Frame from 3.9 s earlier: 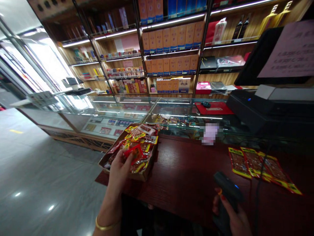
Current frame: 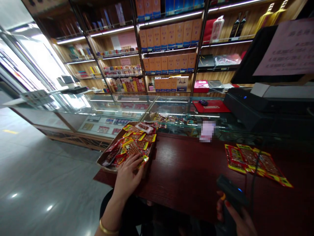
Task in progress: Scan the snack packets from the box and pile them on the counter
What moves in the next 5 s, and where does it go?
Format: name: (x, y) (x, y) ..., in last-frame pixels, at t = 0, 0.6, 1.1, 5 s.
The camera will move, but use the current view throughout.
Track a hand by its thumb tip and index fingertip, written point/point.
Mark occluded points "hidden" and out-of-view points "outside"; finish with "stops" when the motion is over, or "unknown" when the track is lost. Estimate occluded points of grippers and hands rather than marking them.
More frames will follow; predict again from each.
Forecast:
black handheld barcode scanner: (232, 195) (232, 195) (217, 195) (204, 190)
yellow-edged snack packet: (134, 150) (129, 148) (161, 173) (247, 159)
left hand: (141, 164)/(144, 159) (129, 154)/(125, 150) (161, 158)/(171, 161) (174, 177)/(177, 170)
right hand: (223, 201)/(220, 196) (223, 200)/(220, 196) (213, 205)/(210, 210) (202, 199)/(203, 209)

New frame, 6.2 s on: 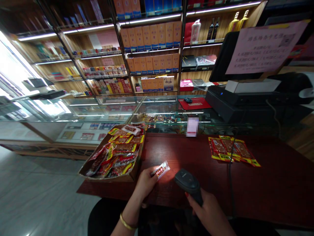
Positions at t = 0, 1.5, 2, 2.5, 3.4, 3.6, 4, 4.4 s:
black handheld barcode scanner: (189, 184) (217, 183) (229, 187) (208, 179) (206, 178) (205, 178) (197, 183) (193, 187)
small clear snack packet: (161, 170) (193, 154) (225, 144) (220, 148) stops
yellow-edged snack packet: hidden hidden hidden hidden (115, 147) (114, 145) (152, 163) (151, 172)
left hand: (160, 175)/(165, 168) (194, 155)/(193, 151) (231, 150)/(233, 146) (124, 141)/(127, 131) (119, 153)/(122, 150) (113, 154)/(113, 149) (149, 157)/(151, 158) (152, 167)/(159, 165)
right hand: (188, 193)/(187, 198) (214, 187)/(206, 185) (225, 193)/(215, 191) (203, 186)/(200, 185) (200, 183)/(197, 182) (199, 182)/(196, 182) (190, 192)/(191, 199) (189, 198)/(190, 204)

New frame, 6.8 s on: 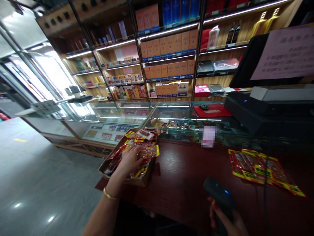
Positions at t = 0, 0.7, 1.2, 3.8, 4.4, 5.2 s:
black handheld barcode scanner: hidden (213, 196) (206, 202) (229, 198) (229, 200) (215, 200)
yellow-edged snack packet: (148, 151) (172, 172) (173, 176) (241, 165) stops
yellow-edged snack packet: hidden hidden hidden (140, 153) (151, 159) (159, 161)
left hand: (142, 158)/(143, 146) (172, 183)/(171, 170) (170, 185)/(170, 174) (130, 161)/(138, 149) (146, 166)/(149, 161) (154, 170)/(154, 159)

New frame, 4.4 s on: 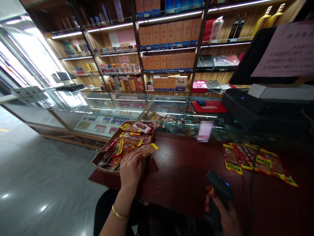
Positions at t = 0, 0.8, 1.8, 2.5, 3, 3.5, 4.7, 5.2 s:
black handheld barcode scanner: (219, 189) (207, 189) (223, 190) (237, 198) (207, 186) (196, 187) (233, 195) (215, 186)
yellow-edged snack packet: (147, 151) (155, 154) (184, 167) (228, 155) stops
small clear snack packet: hidden hidden hidden hidden hidden (161, 163) (223, 148) (240, 155)
left hand: (141, 158)/(145, 153) (150, 162)/(150, 152) (181, 166)/(181, 162) (184, 152)/(186, 143) (135, 157)/(135, 155) (159, 165)/(162, 164) (230, 154)/(233, 150) (127, 147)/(130, 140)
right hand: (210, 192)/(208, 188) (200, 199)/(199, 203) (216, 195)/(210, 193) (227, 202)/(221, 198) (199, 191)/(197, 188) (191, 196)/(192, 206) (226, 201)/(220, 198) (209, 193)/(207, 190)

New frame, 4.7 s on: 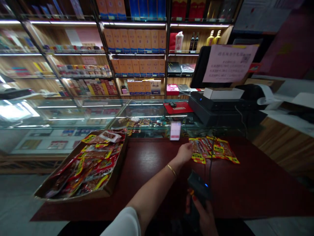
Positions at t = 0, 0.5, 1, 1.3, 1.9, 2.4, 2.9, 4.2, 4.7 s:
black handheld barcode scanner: (199, 189) (186, 184) (183, 182) (182, 184) (181, 187) (181, 186) (177, 186) (183, 181) (194, 185)
small clear snack packet: (193, 146) (206, 149) stops
yellow-edged snack packet: hidden hidden hidden (84, 163) (60, 178) (71, 167) (139, 164) (163, 167) (186, 154)
left hand: (196, 151)/(198, 147) (92, 165)/(96, 156) (100, 163)/(104, 161) (101, 166)/(106, 161) (42, 172)/(63, 170) (84, 163)/(79, 159) (141, 165)/(140, 155) (161, 172)/(168, 165) (187, 152)/(186, 151)
right hand: (193, 197)/(191, 194) (179, 194)/(180, 190) (177, 190)/(176, 186) (177, 190)/(175, 185) (177, 195)/(174, 188) (176, 192)/(174, 187) (174, 195)/(171, 190) (177, 188)/(178, 199) (190, 190)/(185, 187)

